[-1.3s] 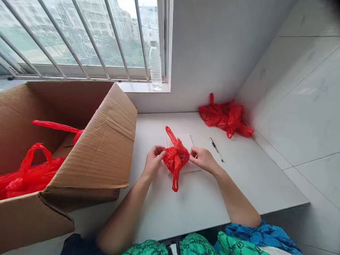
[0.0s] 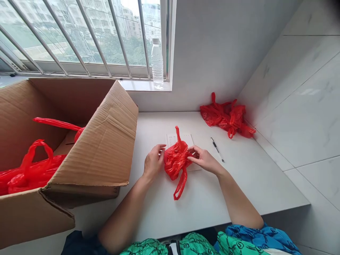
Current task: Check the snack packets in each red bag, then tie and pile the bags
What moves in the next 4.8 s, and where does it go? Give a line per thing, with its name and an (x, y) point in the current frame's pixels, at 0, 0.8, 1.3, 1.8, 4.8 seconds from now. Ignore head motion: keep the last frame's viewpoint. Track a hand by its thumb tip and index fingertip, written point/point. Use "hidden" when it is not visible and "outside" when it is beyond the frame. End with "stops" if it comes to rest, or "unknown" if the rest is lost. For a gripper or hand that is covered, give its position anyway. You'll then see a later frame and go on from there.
left hand: (164, 151)/(166, 148) (175, 160)/(175, 147) stops
right hand: (189, 157)/(187, 153) (175, 156)/(176, 143) (175, 157)/(175, 144) (174, 156)/(175, 144) (180, 156)/(176, 150)

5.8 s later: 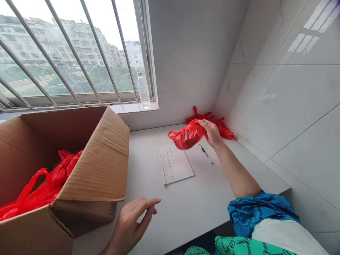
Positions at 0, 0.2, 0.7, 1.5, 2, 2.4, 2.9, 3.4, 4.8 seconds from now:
knotted red plastic snack bag: (188, 136) (170, 154) (178, 168) (167, 162) (171, 167) (172, 168) (171, 168) (165, 164) (169, 168)
left hand: (151, 207)/(161, 202) (156, 195)/(163, 190) (174, 177)/(172, 170) (157, 162)/(157, 160) (162, 165)/(167, 161) (170, 169)/(168, 161) (159, 167)/(159, 159) (163, 169)/(164, 160) (169, 174)/(170, 161)
right hand: (200, 122)/(195, 123) (186, 140)/(183, 144) (195, 145)/(193, 154) (179, 159)/(179, 157) (179, 162)/(180, 161) (176, 164)/(177, 165) (185, 167)/(184, 166) (178, 166)/(176, 162) (170, 170)/(171, 157)

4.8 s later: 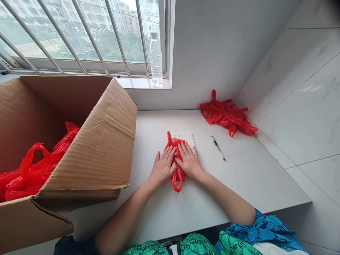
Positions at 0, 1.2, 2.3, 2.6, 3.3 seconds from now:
right hand: (176, 159)/(178, 145) (175, 156)/(174, 145) (177, 155)/(175, 145) (191, 148)/(188, 143) (188, 155)/(187, 152)

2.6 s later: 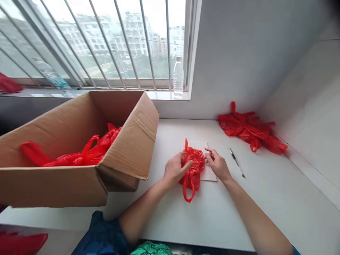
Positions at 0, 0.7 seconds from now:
knotted red plastic snack bag: (192, 167) outside
left hand: (191, 161)/(186, 154) outside
right hand: (206, 154)/(204, 150) (202, 161)/(202, 159)

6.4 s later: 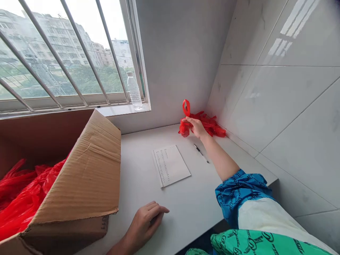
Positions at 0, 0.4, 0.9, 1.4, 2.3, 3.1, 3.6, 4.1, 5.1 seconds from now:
red plastic bag of snack packets: (186, 126) (162, 165) (165, 166) (165, 170) (160, 163) (157, 172) (167, 164) (170, 176) (172, 175)
left hand: (162, 213)/(168, 213) (151, 198)/(157, 193) (161, 164)/(161, 157) (158, 164)/(163, 166) (141, 160)/(143, 159) (139, 178)/(145, 178) (161, 175)/(170, 173) (164, 184)/(160, 180) (160, 189)/(163, 176)
right hand: (188, 117)/(184, 121) (182, 151)/(182, 154) (172, 162)/(169, 158) (173, 161)/(171, 161) (191, 145)/(190, 148) (167, 170)/(169, 173) (171, 172)/(170, 170) (180, 182)/(178, 170) (166, 178)/(164, 176)

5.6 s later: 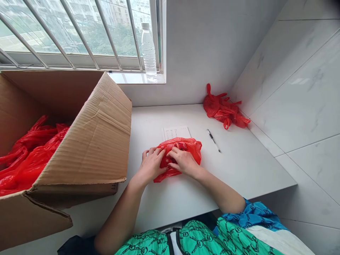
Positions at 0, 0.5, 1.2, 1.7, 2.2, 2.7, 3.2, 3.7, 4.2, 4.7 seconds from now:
red plastic bag of snack packets: (177, 156) (179, 156) (179, 156) (179, 157) (180, 156) (183, 154) (186, 150) (185, 160) (183, 159) (182, 160)
left hand: (165, 166)/(168, 153) (173, 154)/(174, 146) (171, 150)/(170, 153) (169, 148)/(165, 159) (163, 151)/(164, 152) (164, 164)/(164, 164) (156, 111)/(155, 98) (181, 135)/(190, 134) (168, 133)/(170, 132) (174, 141)/(174, 135)
right hand: (171, 162)/(170, 158) (176, 153)/(172, 148) (178, 148)/(174, 149) (178, 147)/(177, 151) (206, 135)/(202, 134) (209, 133)/(211, 135) (211, 110)/(208, 94) (176, 133)/(169, 130) (180, 133)/(177, 143) (178, 145)/(178, 144)

